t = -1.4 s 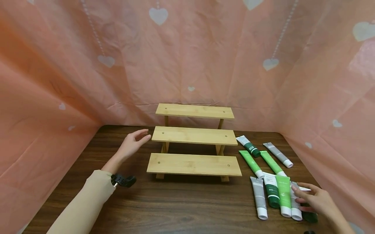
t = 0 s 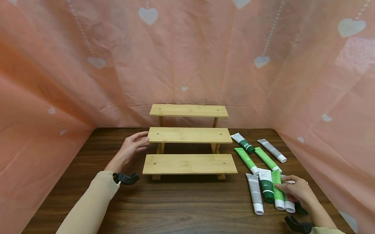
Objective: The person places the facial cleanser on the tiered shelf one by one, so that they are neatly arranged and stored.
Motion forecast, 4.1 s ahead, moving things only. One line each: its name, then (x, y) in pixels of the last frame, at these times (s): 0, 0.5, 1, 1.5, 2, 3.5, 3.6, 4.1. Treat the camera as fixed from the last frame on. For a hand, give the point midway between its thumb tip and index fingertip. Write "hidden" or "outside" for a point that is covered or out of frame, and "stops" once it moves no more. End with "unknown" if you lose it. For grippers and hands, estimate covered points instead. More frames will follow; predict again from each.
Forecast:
light green cleanser tube: (278, 190) (277, 190) (276, 189) (275, 188) (277, 182) (272, 164) (270, 163) (261, 157)
right hand: (282, 183) (280, 181) (279, 181) (277, 179) (281, 174) (277, 159) (277, 159) (268, 153)

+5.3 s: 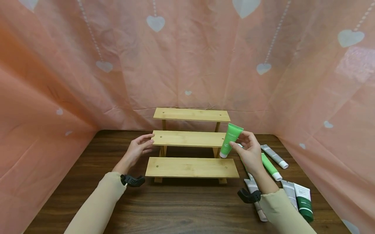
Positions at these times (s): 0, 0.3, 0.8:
light green cleanser tube: (229, 140) (217, 133) (201, 124)
right hand: (237, 138) (224, 130) (209, 120)

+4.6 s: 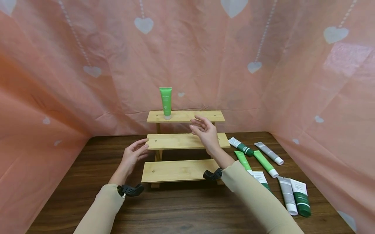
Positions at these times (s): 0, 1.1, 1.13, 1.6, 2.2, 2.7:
right hand: (196, 121) (229, 148) (230, 148) (244, 151) (244, 156) (245, 160)

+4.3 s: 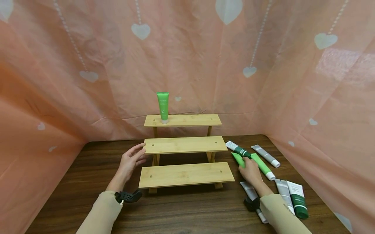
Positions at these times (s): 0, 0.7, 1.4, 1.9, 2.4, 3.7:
light green cleanser tube: (241, 162) (243, 155) (242, 148) (235, 142) (228, 136) (199, 118)
right hand: (246, 162) (247, 155) (246, 148) (240, 144) (232, 138) (202, 120)

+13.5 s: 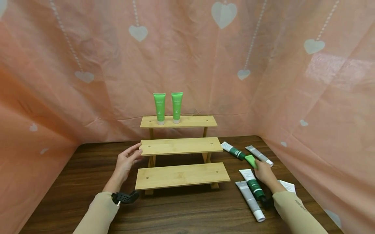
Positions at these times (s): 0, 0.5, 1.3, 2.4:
light green cleanser tube: (254, 164) (257, 162) (252, 158) (239, 149)
right hand: (258, 167) (262, 163) (256, 160) (242, 150)

